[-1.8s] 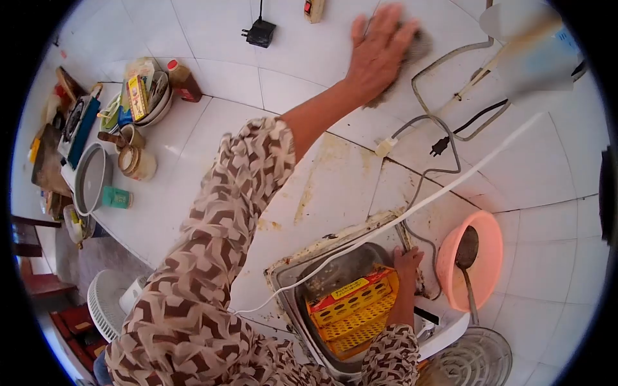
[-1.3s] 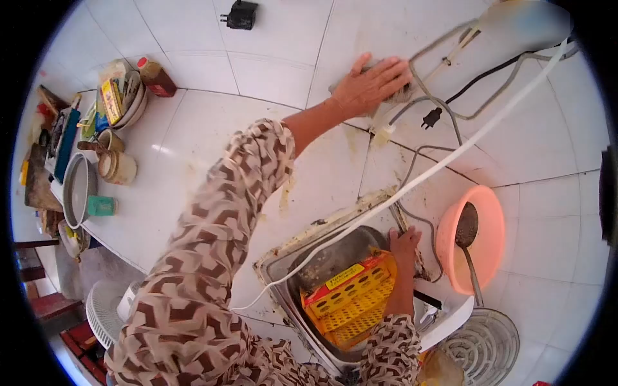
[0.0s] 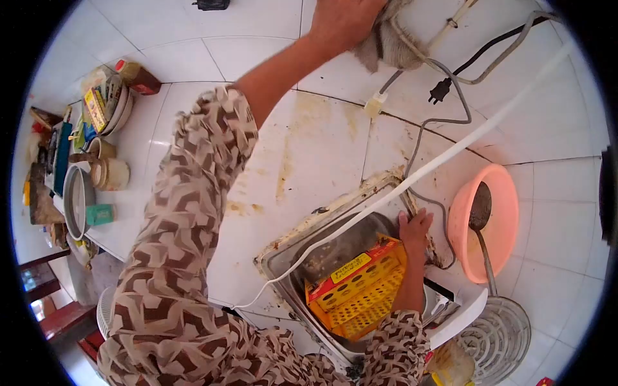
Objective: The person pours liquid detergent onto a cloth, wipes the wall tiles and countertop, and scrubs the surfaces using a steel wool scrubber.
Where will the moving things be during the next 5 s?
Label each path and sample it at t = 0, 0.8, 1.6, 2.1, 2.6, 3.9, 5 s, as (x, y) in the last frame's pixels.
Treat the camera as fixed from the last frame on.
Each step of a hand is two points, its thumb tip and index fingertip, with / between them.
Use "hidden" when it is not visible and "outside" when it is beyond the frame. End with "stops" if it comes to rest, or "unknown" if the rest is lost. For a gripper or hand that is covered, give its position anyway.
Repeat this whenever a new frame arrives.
gray cleaning cloth: (386, 43) (304, 98) (354, 103) (340, 102) (368, 160) (349, 179) (350, 181)
left hand: (375, 4)/outside (293, 89)/(285, 85) (337, 110)/(339, 99) (352, 127)/(353, 113) (359, 181)/(362, 175) outside outside
right hand: (401, 212)/(425, 209) (401, 211)/(425, 208) (400, 212)/(425, 207) (400, 211)/(425, 207) (381, 193)/(406, 177) (347, 209)/(356, 192) (374, 215)/(382, 205)

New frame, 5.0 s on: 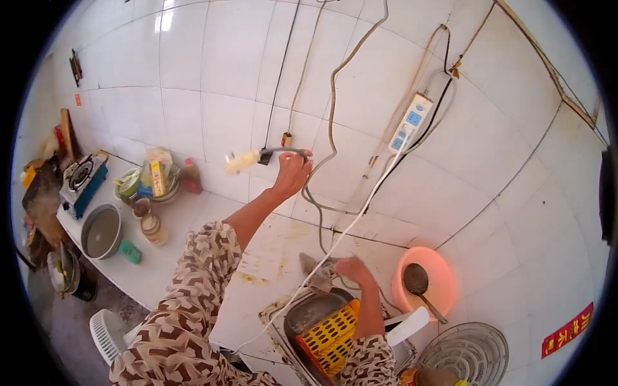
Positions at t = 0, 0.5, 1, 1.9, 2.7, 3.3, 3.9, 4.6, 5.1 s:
cream plug with gray cord: (241, 162) (263, 183) (371, 28) (387, 0) (328, 80) (473, 243) (336, 251) (266, 208) hidden
left hand: (309, 164)/(308, 164) (322, 185)/(323, 181) (334, 171)/(329, 158) (344, 6)/outside (342, 106)/(344, 107) (457, 220)/(447, 213) (350, 229)/(349, 231) (275, 189)/(277, 186) (248, 189)/(254, 187)
right hand: (336, 268)/(339, 266) (308, 180)/(302, 164) (378, 73)/(371, 84) (397, 34)/(393, 47) (345, 151)/(342, 137) (497, 277)/(491, 270) (446, 349)/(440, 343) (360, 334)/(356, 327) (310, 283)/(317, 266)

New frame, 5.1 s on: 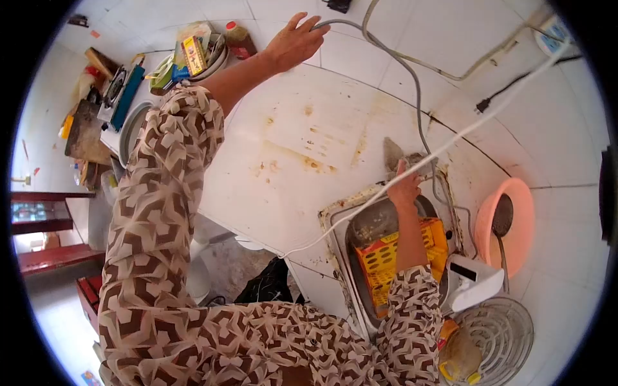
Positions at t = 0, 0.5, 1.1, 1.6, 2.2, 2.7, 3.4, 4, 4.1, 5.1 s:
gray cleaning cloth: (403, 161) (362, 116) (377, 120) (365, 154) (593, 170) hidden hidden hidden hidden hidden
left hand: (309, 42)/(319, 39) (309, 51)/(317, 48) (301, 53)/(320, 28) (345, 71)/(352, 56) (354, 111)/(358, 86) (315, 147)/(300, 112) (318, 148)/(300, 109) (315, 150)/(302, 116) (315, 150)/(302, 116) unknown
right hand: (389, 182)/(403, 161) (344, 134)/(348, 116) (358, 137)/(368, 117) (371, 168)/(373, 162) unknown

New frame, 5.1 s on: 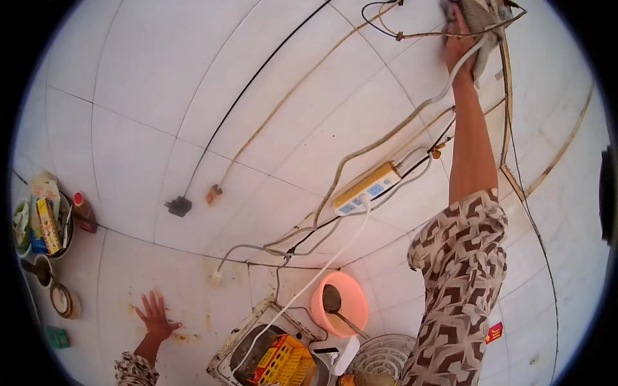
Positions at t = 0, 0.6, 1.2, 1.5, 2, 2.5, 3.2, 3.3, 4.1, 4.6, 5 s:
gray cleaning cloth: (476, 24) (452, 73) (463, 101) (488, 95) (418, 130) (435, 126) (361, 186) (342, 187) (387, 176) (433, 73) (295, 168)
right hand: (463, 29)/(462, 12) (430, 66)/(442, 58) (434, 87)/(445, 82) (481, 85)/(482, 88) (391, 133)/(399, 118) (405, 116)/(404, 116) (341, 161)/(368, 152) (323, 175)/(348, 163) (359, 156)/(378, 150) (392, 67)/(408, 54) (306, 180)/(305, 161)

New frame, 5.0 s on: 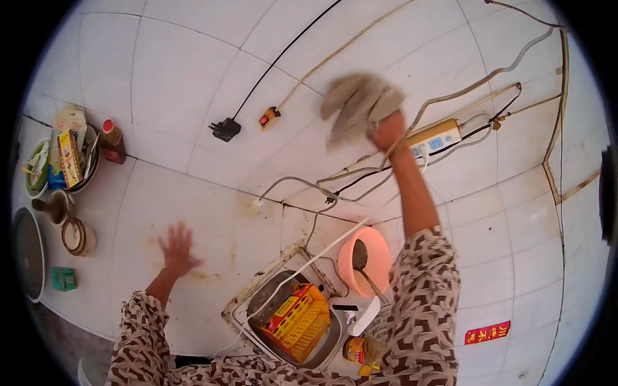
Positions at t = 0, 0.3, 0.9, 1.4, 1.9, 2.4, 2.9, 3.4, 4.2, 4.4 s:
gray cleaning cloth: (359, 104) (401, 84) (408, 6) (350, 44) (476, 49) (367, 133) (487, 141) (260, 19) (176, 213) (172, 282)
left hand: (202, 265)/(187, 230) (201, 263)/(186, 230) (203, 265)/(187, 231) (202, 264)/(187, 231) (202, 265)/(187, 231) (200, 263)/(187, 232) (153, 264)/(142, 240) (148, 262)/(138, 240) (148, 257)/(140, 237) (150, 258)/(143, 240)
right hand: (370, 118)/(371, 99) (382, 94)/(389, 81) (409, 30)/(412, 21) (350, 71)/(354, 56) (435, 60)/(449, 51) (375, 147)/(376, 136) (472, 128)/(483, 113) (245, 4)/outside (178, 199)/(170, 189) (185, 256)/(176, 248)

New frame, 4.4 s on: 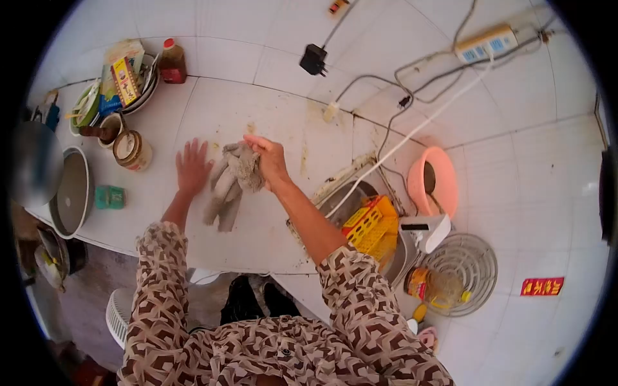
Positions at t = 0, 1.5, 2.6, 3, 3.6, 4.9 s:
gray cleaning cloth: (235, 177) (310, 117) (304, 150) (274, 207) (271, 191) (260, 182)
left hand: (211, 164)/(204, 146) (314, 133)/(311, 116) (304, 168)/(304, 148) (275, 227)/(274, 205) (236, 207)/(219, 186) unknown
right hand: (253, 141)/(243, 134) (385, 278)/(383, 271) (378, 284)/(374, 278) (377, 289)/(375, 281) (339, 283)/(334, 272) (274, 195)/(274, 171)

